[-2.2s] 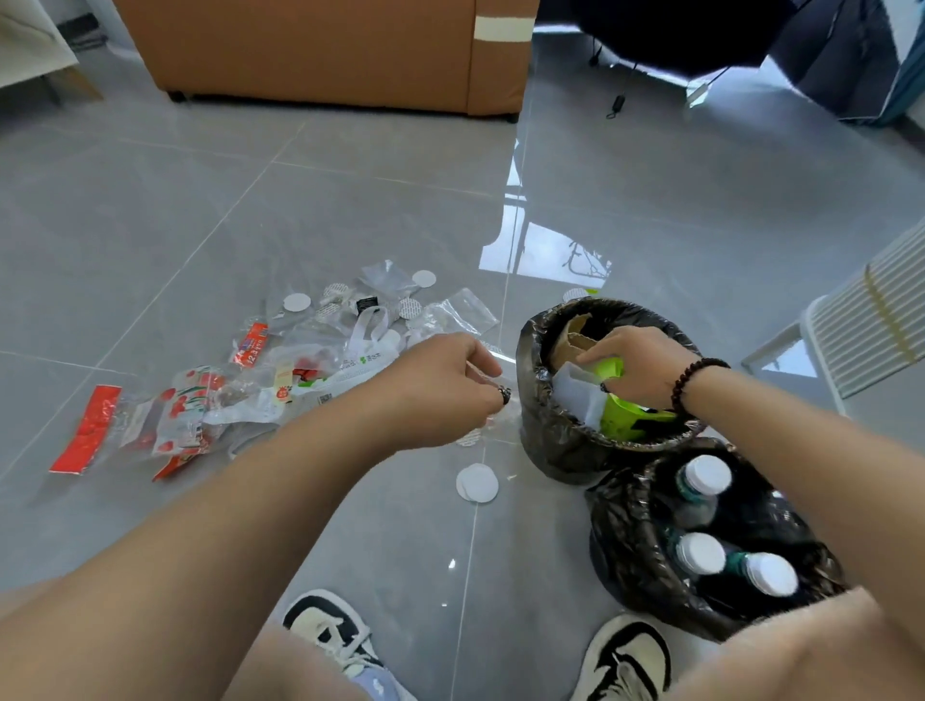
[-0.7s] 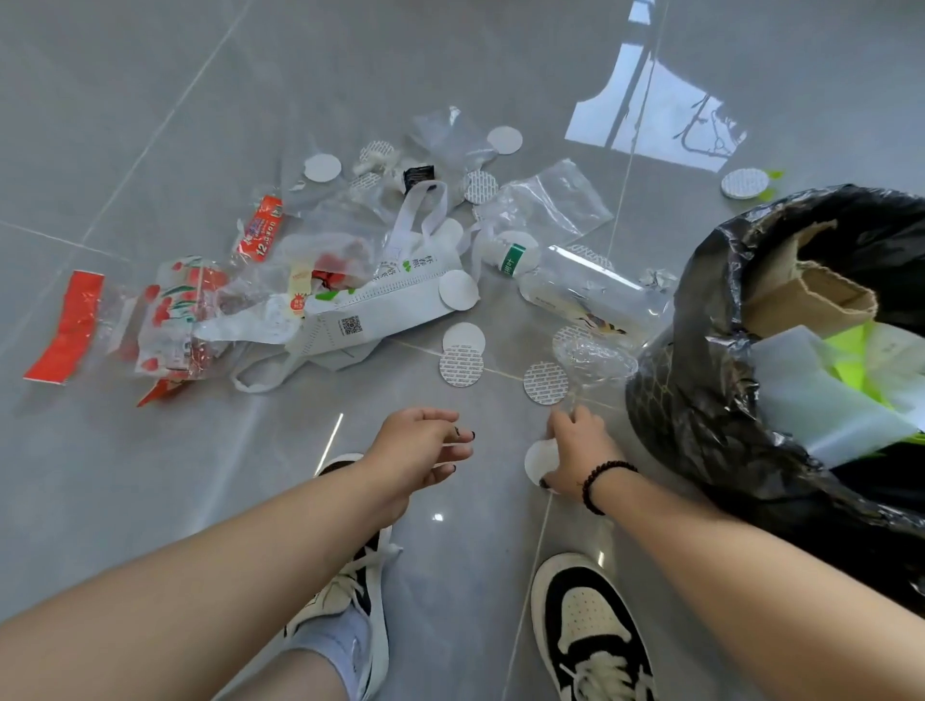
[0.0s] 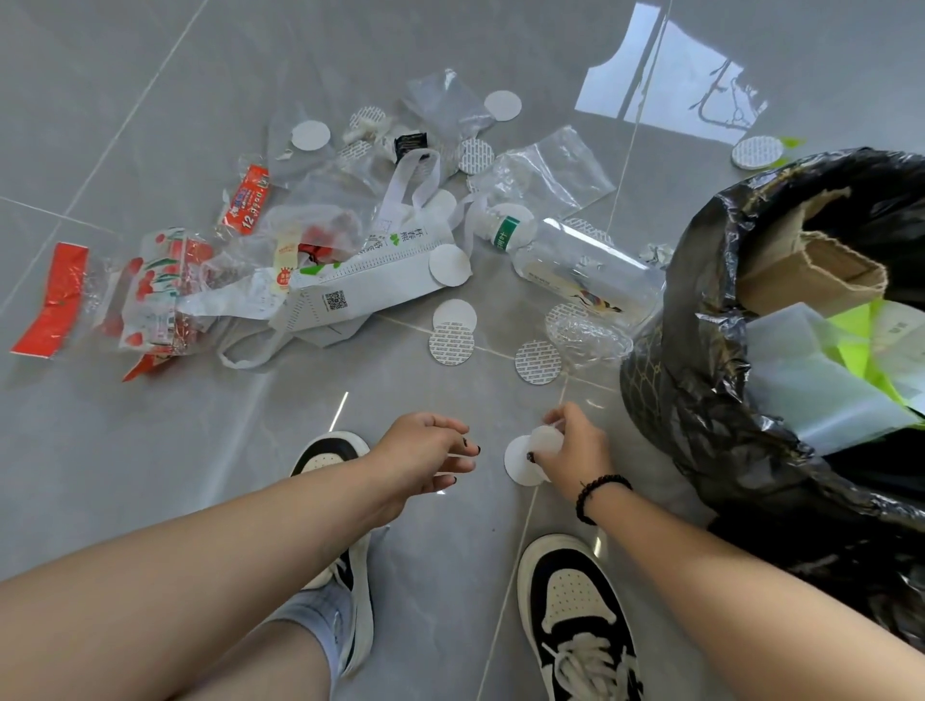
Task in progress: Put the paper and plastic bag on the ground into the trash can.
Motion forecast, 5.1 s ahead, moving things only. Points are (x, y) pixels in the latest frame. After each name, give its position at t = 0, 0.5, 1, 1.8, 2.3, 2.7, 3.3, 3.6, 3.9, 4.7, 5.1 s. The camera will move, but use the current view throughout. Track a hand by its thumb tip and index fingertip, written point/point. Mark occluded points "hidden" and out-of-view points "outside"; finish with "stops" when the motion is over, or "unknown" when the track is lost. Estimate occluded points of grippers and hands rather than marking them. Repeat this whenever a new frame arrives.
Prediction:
small stack of white round seals: (532, 454) (508, 483) (506, 472) (453, 407) (424, 433) (378, 396) (336, 415) (337, 412) (355, 421) (646, 376) (767, 451)
printed round seal: (538, 361) (538, 361) (538, 361) (538, 361) (539, 362) (519, 371) (451, 338) (450, 339) (448, 341) outside hidden
overlapping pair of round seals: (452, 337) (452, 337) (452, 337) (452, 337) (452, 337) (452, 337) (451, 360) (450, 359) (438, 374) outside hidden
left hand: (456, 444)/(465, 431) (451, 450)/(462, 438) (440, 445)/(447, 433) (451, 378)/(469, 397) (438, 406)/(432, 418) (388, 364)/(387, 363) (339, 381)/(348, 382) (332, 375)/(345, 382) (343, 372)/(351, 387) (681, 311)/(646, 330) (818, 385)/(750, 392)
right hand: (536, 449)/(544, 422) (503, 488)/(510, 449) (489, 471)/(510, 455) (441, 438)/(467, 420) (528, 377)/(558, 343) (514, 363)/(525, 355) (453, 343)/(456, 324) (444, 344)/(450, 325) (435, 347)/(450, 328) outside outside

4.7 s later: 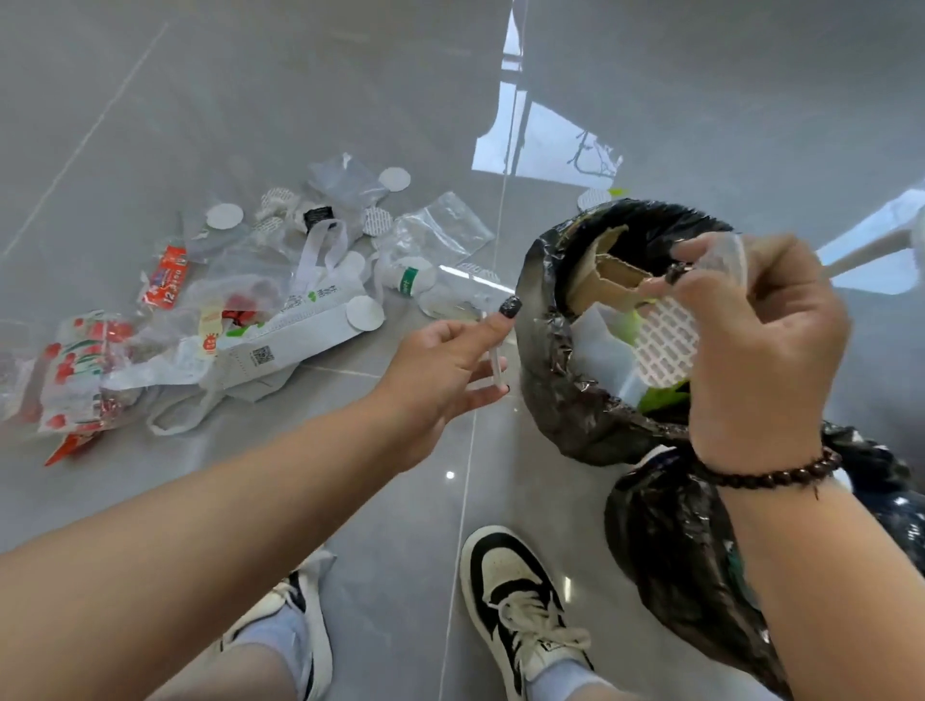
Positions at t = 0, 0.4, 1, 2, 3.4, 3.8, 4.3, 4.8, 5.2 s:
small stack of white round seals: (494, 361) (559, 391) (524, 375) (528, 389) hidden hidden hidden hidden hidden
clear bottle with green neck label: (465, 293) (465, 293) (465, 293) (465, 293) (465, 293) (465, 293) (448, 291) (386, 307) (492, 336)
left hand: (506, 314)/(494, 331) (573, 342)/(561, 361) (526, 324)/(537, 347) (524, 350)/(532, 368) (480, 344)/(481, 348) (357, 367)/(359, 367) (274, 378)/(272, 376) (302, 352)/(310, 354) (495, 283)/(469, 272)
right hand: (677, 276)/(714, 292) (660, 278)/(682, 284) (521, 397)/(529, 355) (652, 310)/(687, 315) (639, 313)/(637, 287) (399, 346)/(394, 329) (432, 318)/(453, 269) (355, 315)/(407, 273) (451, 338)/(541, 257)

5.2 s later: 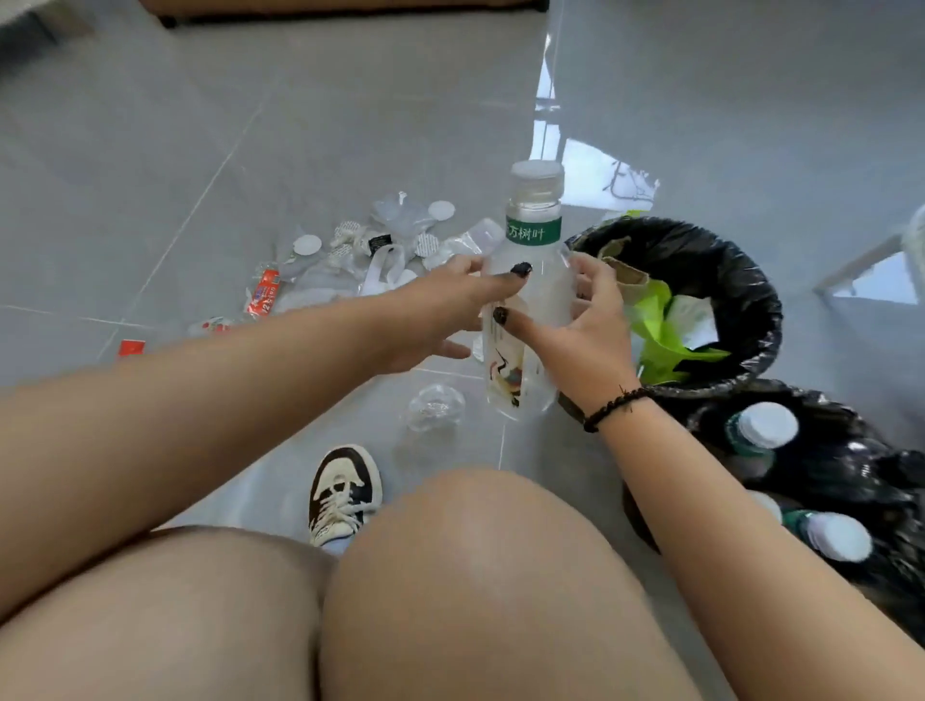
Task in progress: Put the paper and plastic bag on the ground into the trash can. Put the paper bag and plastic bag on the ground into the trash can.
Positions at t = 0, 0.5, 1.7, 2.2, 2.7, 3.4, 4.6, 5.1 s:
clear bottle with green neck label: (526, 311) outside (895, 527) (889, 496) outside stops
crumpled clear plastic wrapper: (435, 409) (435, 409) (435, 409) (435, 409) (435, 409) (435, 409) (402, 381) (456, 342)
left hand: (527, 270)/(510, 268) outside (761, 503)/(753, 486) (920, 541)/(824, 466) (830, 483)/(828, 484) (556, 331)/(561, 341) (390, 386)/(379, 371) (425, 324)/(426, 312)
right hand: (497, 308)/(562, 257) outside (885, 436)/outside (918, 401)/outside outside (578, 253)/(571, 266) (420, 370)/(409, 359) (446, 331)/(455, 321)

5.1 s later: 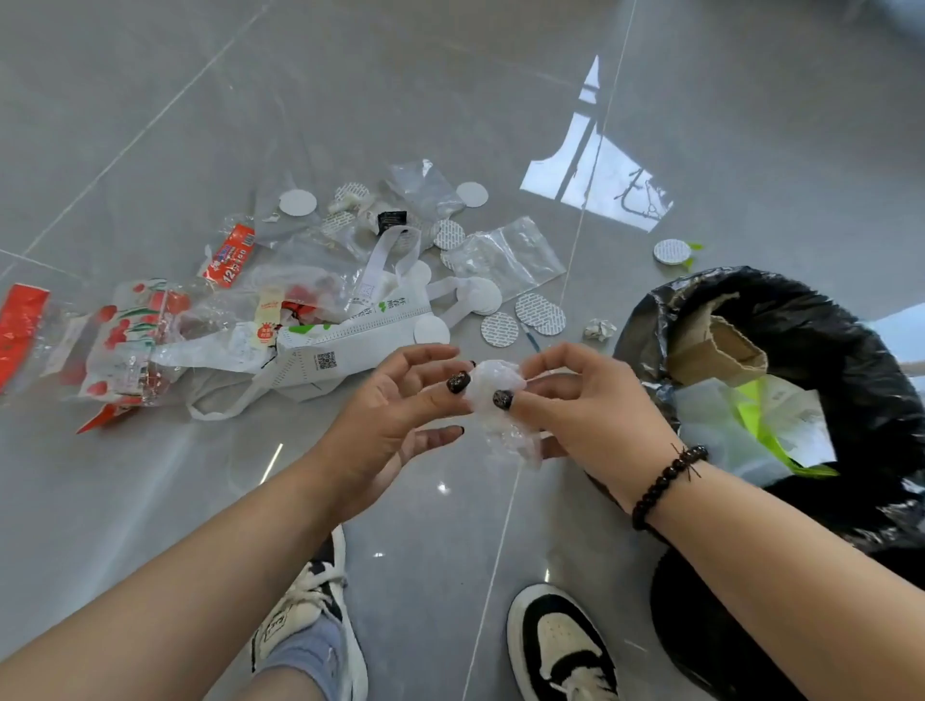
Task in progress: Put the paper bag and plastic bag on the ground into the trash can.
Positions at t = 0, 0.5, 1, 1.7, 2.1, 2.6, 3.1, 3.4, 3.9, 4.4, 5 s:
crumpled clear plastic wrapper: (502, 409) (787, 354) (778, 333) (786, 335) stops
white handled bag with QR code: (361, 338) (361, 338) (361, 338) (377, 331) (370, 298) (451, 277) (473, 421) (497, 458) (496, 423) stops
round seal with white and printed sides: (431, 331) (431, 331) (431, 331) (431, 331) (436, 322) (530, 486) stops
left hand: (468, 383)/(465, 357) (620, 464)/(627, 439) (545, 454)/(560, 426) (319, 373)/(305, 365) (310, 319)/(304, 307) (386, 310)/(322, 256) (467, 384)/(454, 367) (467, 409)/(451, 385) (499, 455)/(466, 379) (487, 420)/(472, 403) (513, 466)/(495, 398)
right hand: (496, 398)/(509, 383) (817, 360)/(830, 349) (814, 358)/(784, 351) (471, 341)/(463, 352) (444, 360)/(440, 353) (439, 333)/(470, 290) (483, 396)/(467, 389) (532, 443)/(501, 430) (572, 370)/(575, 348) (526, 438)/(533, 349) (562, 392)/(546, 350)

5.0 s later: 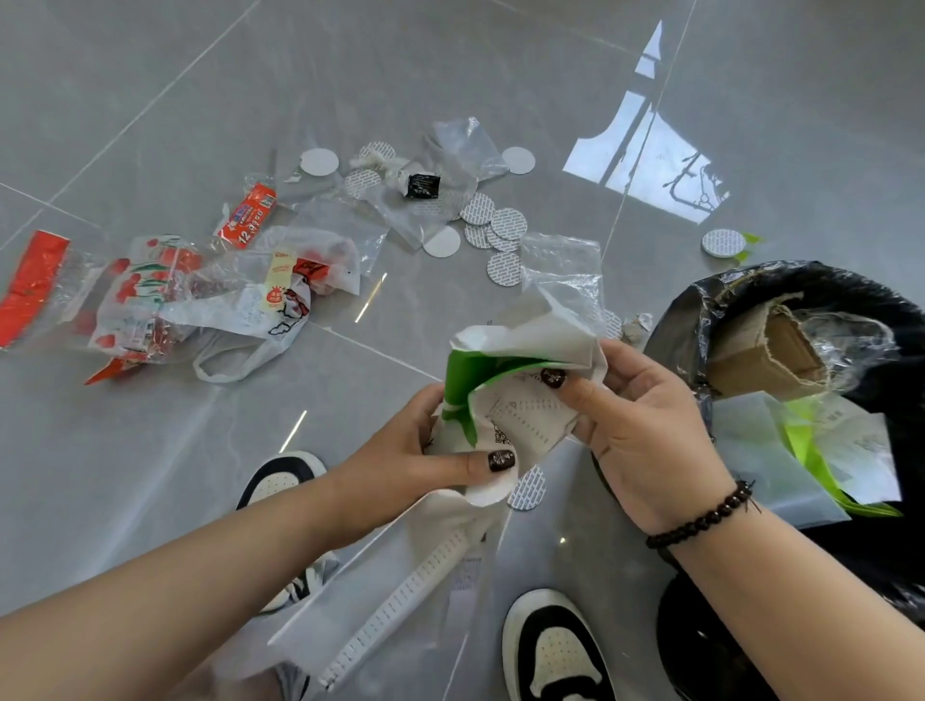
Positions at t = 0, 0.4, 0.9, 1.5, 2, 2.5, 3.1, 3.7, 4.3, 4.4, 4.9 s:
white handled bag with QR code: (499, 419) (486, 438) (451, 467) (490, 423) (500, 387) (499, 399) (458, 435) (505, 404) (817, 422) outside (819, 399)
left hand: (499, 467)/(490, 390) (473, 455)/(472, 441) (462, 387)/(502, 414) (471, 420)/(476, 383) (448, 370)/(496, 412) (464, 378)/(502, 424) (445, 388)/(469, 404) (484, 371)/(486, 347) (788, 375)/(780, 360) (820, 392)/(805, 322) (730, 505)/(736, 470)
right hand: (558, 391)/(549, 341) (556, 413)/(534, 328) (507, 439)/(442, 405) (503, 438)/(494, 380) (533, 383)/(538, 345) (522, 419)/(518, 342) (548, 429)/(489, 367) (528, 406)/(519, 366) outside outside (888, 417)/outside

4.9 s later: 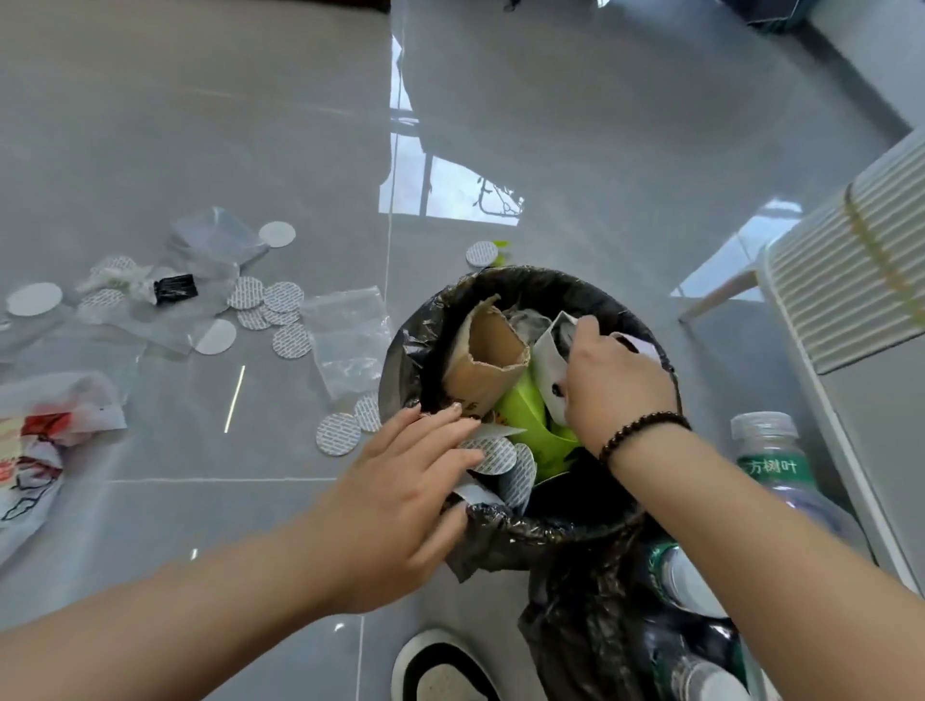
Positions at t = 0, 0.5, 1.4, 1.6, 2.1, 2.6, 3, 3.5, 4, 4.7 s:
white handled bag with QR code: (564, 361) (572, 360) (615, 366) (615, 366) (615, 366) (615, 366) (615, 366) hidden hidden hidden
round seal with white and printed sides: (351, 556) (351, 556) (351, 556) (351, 556) (354, 562) (323, 560) (228, 602) (158, 603) (113, 588) (156, 578)
printed round seal: (338, 434) (338, 434) (338, 434) (338, 434) (338, 434) (338, 434) (338, 434) (338, 434) (327, 432) (229, 544)
left hand: (463, 503)/(477, 464) (424, 512)/(445, 413) (277, 502)/(278, 451) (268, 518)/(269, 475) (208, 593)/(216, 556) (199, 580)/(204, 544) (211, 585)/(208, 577) (158, 582)/(139, 593) (139, 541)/(161, 540) (195, 555)/(200, 532)
right hand: (572, 368)/(588, 332) (532, 388)/(596, 344) (309, 533)/(292, 526) (362, 557)/(359, 551) (367, 543)/(371, 518) (331, 557)/(331, 544) (247, 564)/(251, 557) (383, 433)/(386, 419) (330, 453)/(322, 402) (239, 529)/(248, 514)

